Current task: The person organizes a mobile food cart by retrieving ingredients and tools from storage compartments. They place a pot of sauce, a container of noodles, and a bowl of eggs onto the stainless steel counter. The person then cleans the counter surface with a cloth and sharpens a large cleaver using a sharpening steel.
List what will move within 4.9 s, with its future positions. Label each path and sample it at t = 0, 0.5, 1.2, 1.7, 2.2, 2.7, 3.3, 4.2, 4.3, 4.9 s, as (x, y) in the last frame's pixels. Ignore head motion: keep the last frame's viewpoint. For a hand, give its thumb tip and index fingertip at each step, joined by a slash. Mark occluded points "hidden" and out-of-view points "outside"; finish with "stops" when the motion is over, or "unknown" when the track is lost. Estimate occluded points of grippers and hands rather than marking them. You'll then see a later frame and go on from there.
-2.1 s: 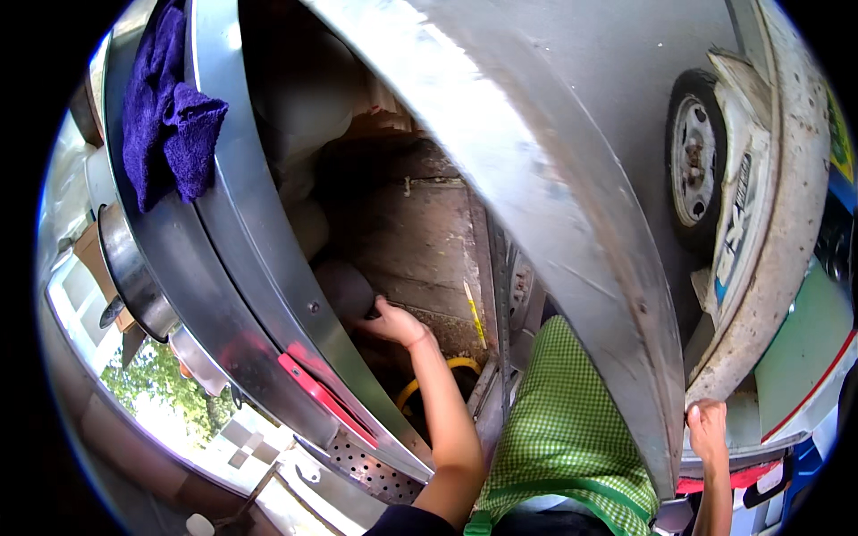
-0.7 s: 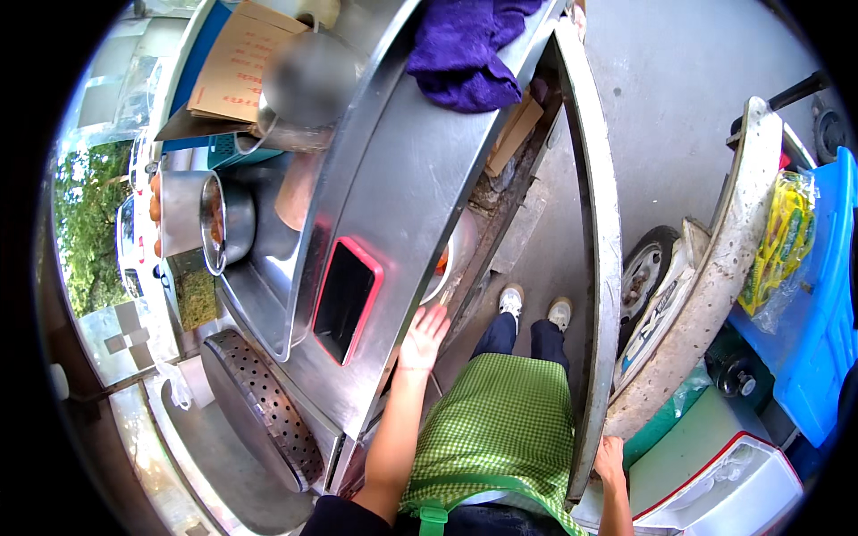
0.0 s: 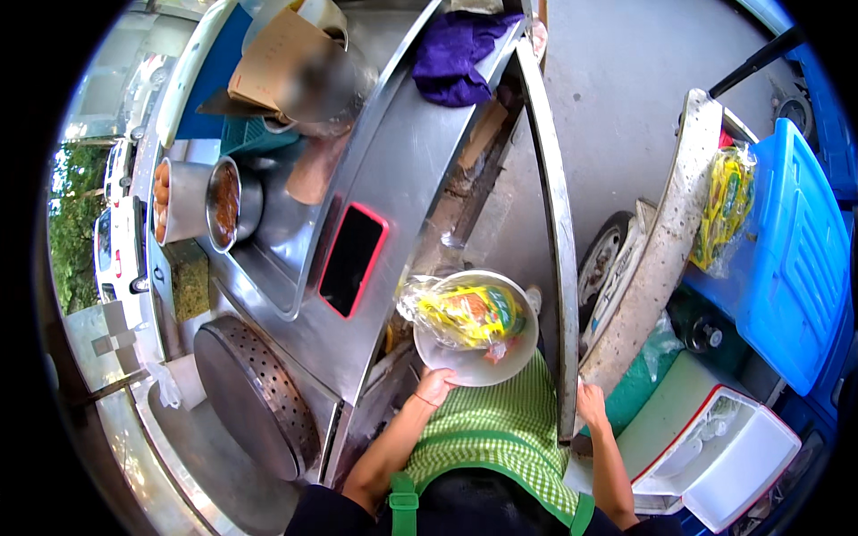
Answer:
white plastic snack bucket: (476, 328) (495, 331) (627, 300) (621, 333) (642, 349) stops
clear bag of yellow packets: (463, 311) (464, 387) (637, 300) (655, 325) (683, 375) (677, 375) (673, 353) (675, 386) stops
orange sausage packet: (496, 348) hidden hidden (622, 369) (628, 335) (628, 335) (628, 335) (629, 374) (629, 375) (636, 384)
left hand: (454, 374)/(450, 348) (430, 389)/(436, 367) (590, 355)/(602, 325) (619, 318)/(634, 268) (669, 434)/(678, 423) (684, 457)/(690, 442) (673, 399)/(688, 360) (639, 342)/(636, 345) (640, 343)/(636, 348) (660, 338)/(651, 349)
right hand: (577, 381)/(578, 401) (576, 374)/(576, 394) (556, 371)/(549, 379) (561, 378)/(568, 366) (565, 387)/(568, 384) (569, 390)/(570, 402) (575, 390)/(578, 386) (569, 392)/(574, 379) (569, 392)/(575, 379) (575, 385)/(582, 368)

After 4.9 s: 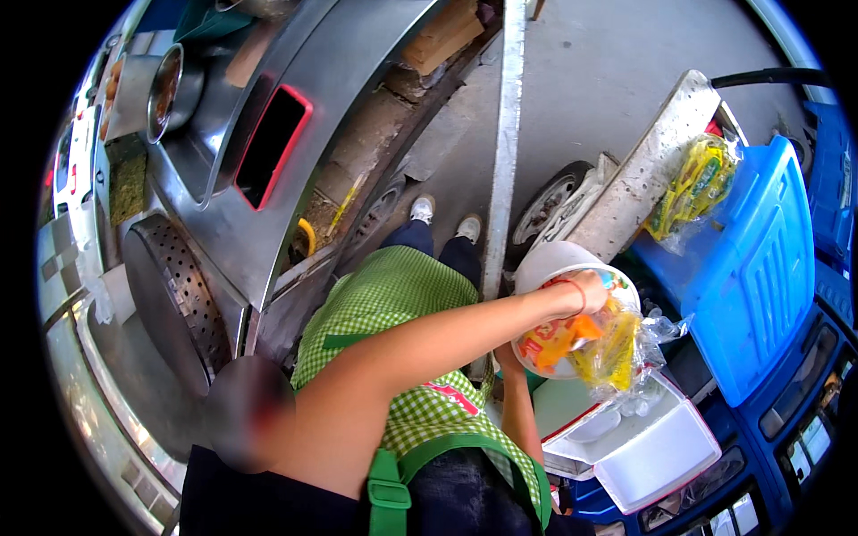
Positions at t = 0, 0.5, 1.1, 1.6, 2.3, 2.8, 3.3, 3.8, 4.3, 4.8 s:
metal cabinet door: (505, 154) (505, 154) (505, 154) (505, 154) (505, 154) (505, 154) (505, 154) (505, 154) (473, 157) (504, 178)
white plastic snack bucket: (574, 306) (574, 306) (573, 315) (592, 307) hidden hidden (126, 76) (101, 77) stops
clear bag of yellow packets: (614, 348) (614, 348) (614, 348) (606, 365) hidden hidden (119, 67) (103, 69) stops
orange sausage packet: (563, 335) (597, 330) (568, 304) (577, 306) hidden hidden (112, 88) hidden hidden hidden
left hand: (599, 293)/(586, 302) (612, 269)/(623, 277) (577, 264)/(580, 242) (550, 279)/(564, 254) unknown
right hand: (499, 322)/(509, 305) (499, 315)/(507, 300) (507, 310)/(512, 297) (500, 309)/(502, 301) (432, 182)/(435, 163) (341, 107)/(349, 102) (408, 160)/(414, 161) (479, 318)/(480, 341) (439, 311)/(440, 335) (458, 317)/(462, 341)

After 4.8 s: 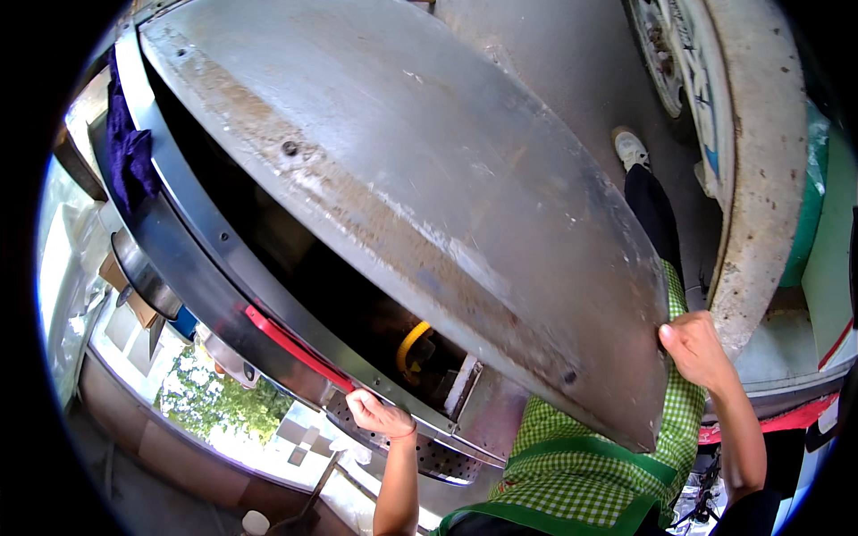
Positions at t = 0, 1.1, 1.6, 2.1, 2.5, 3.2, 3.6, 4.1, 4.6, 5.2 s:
metal cabinet door: (436, 201) (315, 145) hidden hidden hidden hidden hidden hidden hidden hidden
brown paper bags: (127, 288) (127, 288) (127, 288) (127, 288) (117, 283) (171, 290) (164, 287) stops
tall steel pot: (145, 272) (145, 272) (145, 272) (145, 272) (145, 272) (145, 272) (149, 274) (122, 188) stops
small steel bowl of chili sauce: (153, 267) (153, 267) (153, 267) (153, 267) (153, 267) (153, 267) (146, 277) (112, 204) (107, 222) (107, 222)
teal plastic basket: (201, 292) (201, 292) (201, 292) (201, 292) (201, 292) (201, 292) (201, 292) (201, 292) (209, 261) (198, 271)
half-moon wooden spreader: (228, 293) (228, 293) (228, 293) (228, 293) (228, 293) (228, 293) (228, 293) (228, 293) (207, 272) (230, 248)
left hand: (360, 393)/(373, 401) (388, 388)/(397, 391) (407, 374)/(411, 379) (413, 356)/(419, 363) (389, 379)/(398, 392) (328, 428)/(330, 432) (198, 288)/(206, 284) (134, 205)/(174, 182) (253, 245)/(211, 232) (256, 230)/(236, 207)
right hand: (663, 330)/(685, 348) (475, 338)/(496, 349) (498, 271)/(513, 272) (116, 300)/(105, 303) (99, 274)/(97, 274) (158, 273)/(155, 283) (143, 274)/(144, 284) (146, 305)/(148, 301) (199, 243)/(189, 247) (192, 254)/(194, 256)

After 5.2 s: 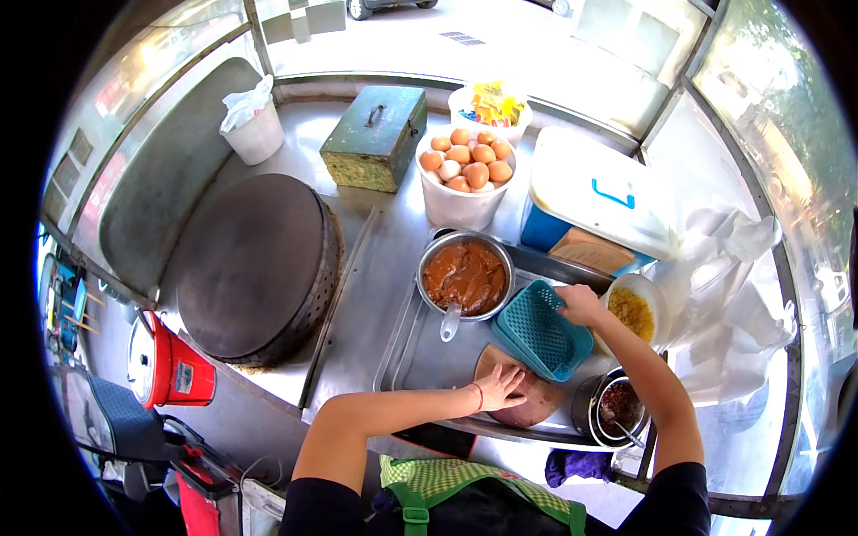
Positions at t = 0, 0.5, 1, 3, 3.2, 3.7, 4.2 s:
teal plastic basket: (547, 328) (542, 357) (551, 301) (556, 289) stops
half-moon wooden spreader: (519, 387) (509, 431) (481, 447) (518, 417) stops
wide metal scraper: hidden hidden hidden (592, 387) (531, 382) (456, 395) (418, 408)
left hand: (506, 402)/(527, 396) (496, 432)/(510, 423) (446, 454)/(470, 440) (539, 435)/(541, 440) (489, 440)/(492, 439) (430, 451)/(434, 451) (408, 455)/(414, 456)
right hand: (562, 311)/(561, 301) (547, 333)/(542, 318) (554, 278)/(556, 265) (619, 400)/(606, 403) (630, 395)/(634, 393) (640, 382)/(640, 378) (633, 380)/(637, 374)

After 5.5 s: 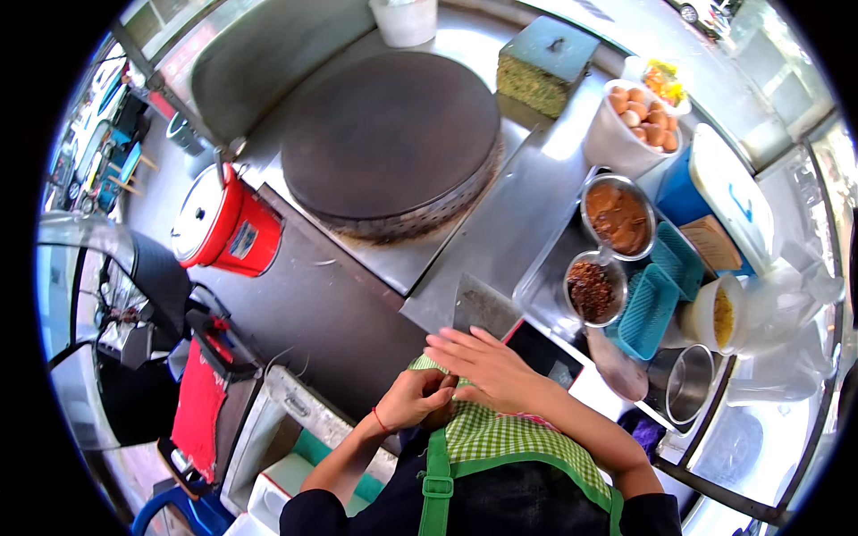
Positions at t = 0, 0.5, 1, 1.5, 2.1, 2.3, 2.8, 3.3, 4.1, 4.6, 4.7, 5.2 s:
wide metal scraper: (480, 311) (443, 355) (459, 331) (457, 331) (452, 316) (447, 315) (442, 326) (425, 328) (459, 317) (452, 319) stops
purple cloth: (642, 431) (642, 431) (637, 428) (558, 423) (441, 325) (448, 314) (447, 292) (479, 365) (430, 325) (451, 327) (470, 312) (451, 346)
left hand: (452, 387)/(447, 395) (410, 421)/(409, 422) (430, 379)/(432, 376) (439, 367)/(445, 374) (440, 358)/(440, 369) (439, 361)/(437, 371) (434, 355)/(433, 367) (385, 354)/(392, 353) (439, 369)/(435, 371) (444, 368)/(443, 367) (445, 367)/(442, 370) (441, 370)/(438, 373)
right hand: (468, 370)/(454, 327) (522, 374)/(516, 362) (631, 430)/(661, 425) (561, 430)/(575, 401) (449, 338)/(450, 309) (455, 333)/(455, 304) (448, 311)/(447, 285) (485, 365)/(496, 341) (439, 335)/(435, 307) (460, 340)/(462, 315) (470, 325)/(477, 301) (460, 353)/(468, 330)

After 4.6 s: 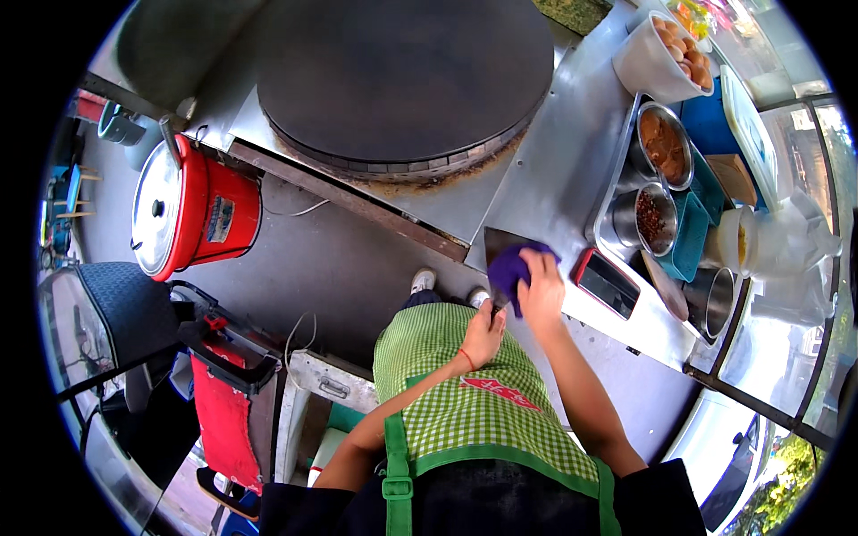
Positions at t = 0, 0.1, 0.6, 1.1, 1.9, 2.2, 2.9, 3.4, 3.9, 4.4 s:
wide metal scraper: (501, 257) (501, 265) (501, 265) (485, 259) (449, 290) (454, 290) (478, 307) (484, 301) (518, 259) (521, 307)
purple cloth: (517, 271) (535, 251) (520, 291) (495, 271) (480, 316) (541, 210) (495, 273) (535, 268) (604, 287) (563, 281)
left hand: (504, 313)/(500, 311) (505, 312)/(500, 315) (502, 316)/(500, 320) (491, 315)/(492, 318) (439, 357)/(443, 375) (436, 362)/(439, 380) (482, 361)/(468, 382) (478, 381)/(468, 394) (491, 345)/(491, 342) (524, 359)/(513, 355)
right hand: (525, 282)/(527, 255) (532, 264)/(541, 238) (526, 296)/(535, 271) (505, 284)/(501, 257) (489, 323)/(475, 294) (541, 236)/(550, 206) (507, 299)/(511, 259) (541, 288)/(551, 235) (608, 297)/(618, 269) (565, 297)/(599, 259)

